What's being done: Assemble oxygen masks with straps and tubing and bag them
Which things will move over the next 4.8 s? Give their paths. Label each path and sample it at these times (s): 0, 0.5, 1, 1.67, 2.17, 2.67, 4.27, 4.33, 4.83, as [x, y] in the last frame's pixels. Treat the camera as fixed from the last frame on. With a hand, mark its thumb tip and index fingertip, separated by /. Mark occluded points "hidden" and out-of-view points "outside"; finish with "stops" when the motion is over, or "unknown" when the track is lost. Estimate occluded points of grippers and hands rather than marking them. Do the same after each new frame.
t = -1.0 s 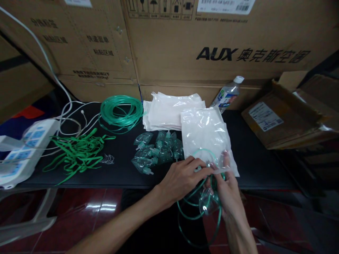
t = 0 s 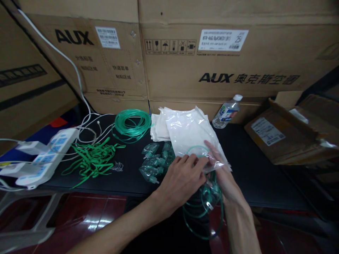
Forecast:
white and clear packaging pouch: [195, 138] [191, 127] [202, 134] [204, 126] [202, 118] [198, 121] [196, 123] [196, 123] [197, 126]
oxygen mask with coiled green tubing: [206, 192] [192, 170] [198, 159] [201, 144] [198, 137] [195, 131] [195, 125] stops
left hand: [203, 170]/[206, 164] [200, 165]/[207, 160] [202, 166]/[201, 152] [200, 150]/[199, 150] [201, 149]/[199, 147] [197, 146]/[200, 137] [193, 141]/[193, 134] [192, 140]/[193, 134] [196, 142]/[198, 140]
right hand: [206, 155]/[206, 145] [200, 140]/[193, 141] [212, 135]/[198, 141] [208, 142]/[209, 137] unknown

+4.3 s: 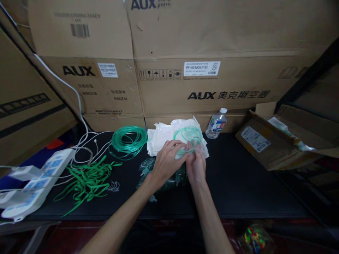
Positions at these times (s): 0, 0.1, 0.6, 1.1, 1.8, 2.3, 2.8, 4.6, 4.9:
white and clear packaging pouch: [189, 136] [189, 137] [190, 139] [245, 166] [234, 174] [234, 175] [234, 166] [218, 166] [218, 166]
oxygen mask with coiled green tubing: [188, 138] [188, 138] [188, 136] [239, 158] [231, 169] [226, 165] [228, 159] [218, 161] [218, 161]
left hand: [188, 154]/[187, 147] [187, 153]/[187, 147] [190, 154]/[192, 152] [258, 204]/[260, 198] [239, 227]/[237, 207] [234, 219]/[238, 210] [231, 218]/[240, 213] [173, 240]/[178, 236] [165, 212]/[171, 212]
right hand: [193, 146]/[195, 140] [192, 146]/[194, 141] [194, 143]/[196, 138] [253, 176]/[257, 169] [251, 189]/[252, 176] [219, 164]/[227, 154] [223, 155]/[225, 148] [184, 181]/[188, 185] [187, 178]/[189, 184]

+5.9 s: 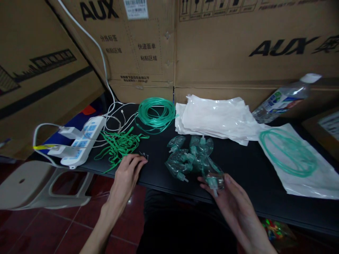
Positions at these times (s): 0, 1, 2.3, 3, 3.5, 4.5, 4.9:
clear green oxygen mask: [213, 177] [224, 167] [227, 174] [226, 173] [222, 176] [221, 179] [221, 179]
small metal nose clip: hidden [145, 157] [226, 175] [210, 167] [206, 166] [205, 159] [205, 163]
left hand: [145, 163]/[146, 160] [146, 163]/[148, 153] [221, 181]/[229, 169] [212, 173]/[210, 161] [209, 168]/[208, 163] [207, 155]/[207, 149] [209, 166]/[203, 156]
right hand: [224, 176]/[214, 177] [236, 169]/[230, 164] [242, 167]/[234, 176] [219, 180]/[225, 162] [217, 181]/[224, 169] [213, 183]/[220, 169] [212, 183]/[217, 172]

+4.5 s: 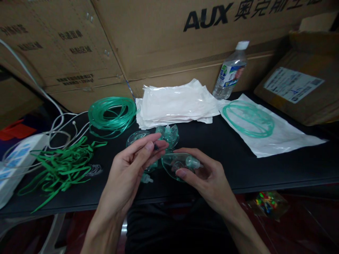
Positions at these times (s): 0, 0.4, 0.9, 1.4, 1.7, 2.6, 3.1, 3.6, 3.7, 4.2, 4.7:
clear green oxygen mask: [179, 165] [179, 166] [179, 170] [180, 168] [182, 168] [184, 168] [189, 171] [189, 175] [188, 175] [185, 176] [181, 178]
small metal nose clip: [155, 147] [155, 152] [163, 162] [172, 162] [173, 161] [169, 165] [175, 169] [174, 175] [174, 169] [174, 171] [175, 172]
left hand: [154, 141]/[157, 134] [158, 154]/[154, 144] [167, 162]/[165, 157] [172, 162]/[175, 159] [174, 160]/[176, 157] [172, 172]/[174, 159] [173, 179]/[183, 162] [169, 179]/[173, 165] [169, 179]/[173, 163] [171, 177]/[173, 170] [175, 178]/[166, 172]
right hand: [171, 174]/[175, 154] [170, 175]/[174, 158] [170, 180]/[172, 167] [172, 172]/[172, 164] [174, 169]/[172, 163] [175, 169]/[175, 164] [180, 174]/[177, 168] [179, 185]/[179, 172] [179, 187]/[179, 173] [174, 190]/[178, 171] [191, 181]/[183, 175]

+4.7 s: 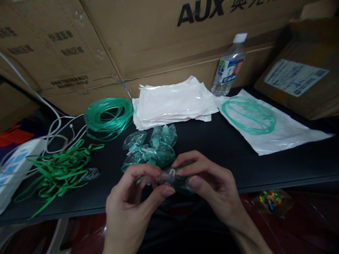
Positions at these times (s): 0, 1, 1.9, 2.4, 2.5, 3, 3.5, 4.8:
clear green oxygen mask: [177, 181] [184, 208] [187, 225] [187, 232] [189, 234] [190, 237] [190, 242] outside
small metal nose clip: [171, 176] [174, 202] [179, 219] [181, 225] [183, 227] [182, 230] [182, 230] [187, 247]
left hand: [171, 181]/[162, 176] [176, 204]/[174, 212] [180, 218]/[179, 229] [177, 221]/[176, 232] [178, 224]/[177, 235] [179, 227]/[180, 239] [183, 236]/[180, 244] [186, 249]/outside
right hand: [187, 185]/[178, 179] [171, 201]/[175, 203] [173, 230]/[178, 220] [177, 225]/[176, 224] [178, 225]/[176, 225] [178, 220]/[174, 235] [182, 222]/[183, 240] [188, 238]/outside

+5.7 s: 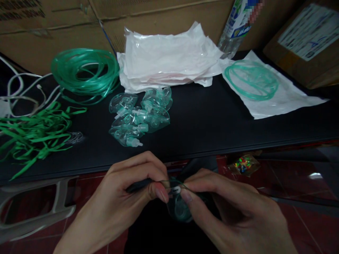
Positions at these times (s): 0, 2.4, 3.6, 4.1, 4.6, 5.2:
clear green oxygen mask: [180, 200] [176, 206] [182, 202] [188, 181] hidden hidden
small metal nose clip: [176, 191] [176, 206] [176, 193] [174, 170] [164, 177] hidden
right hand: [180, 190]/[176, 204] [171, 203]/[168, 214] [189, 186]/[178, 177] [171, 197]/[173, 161] unknown

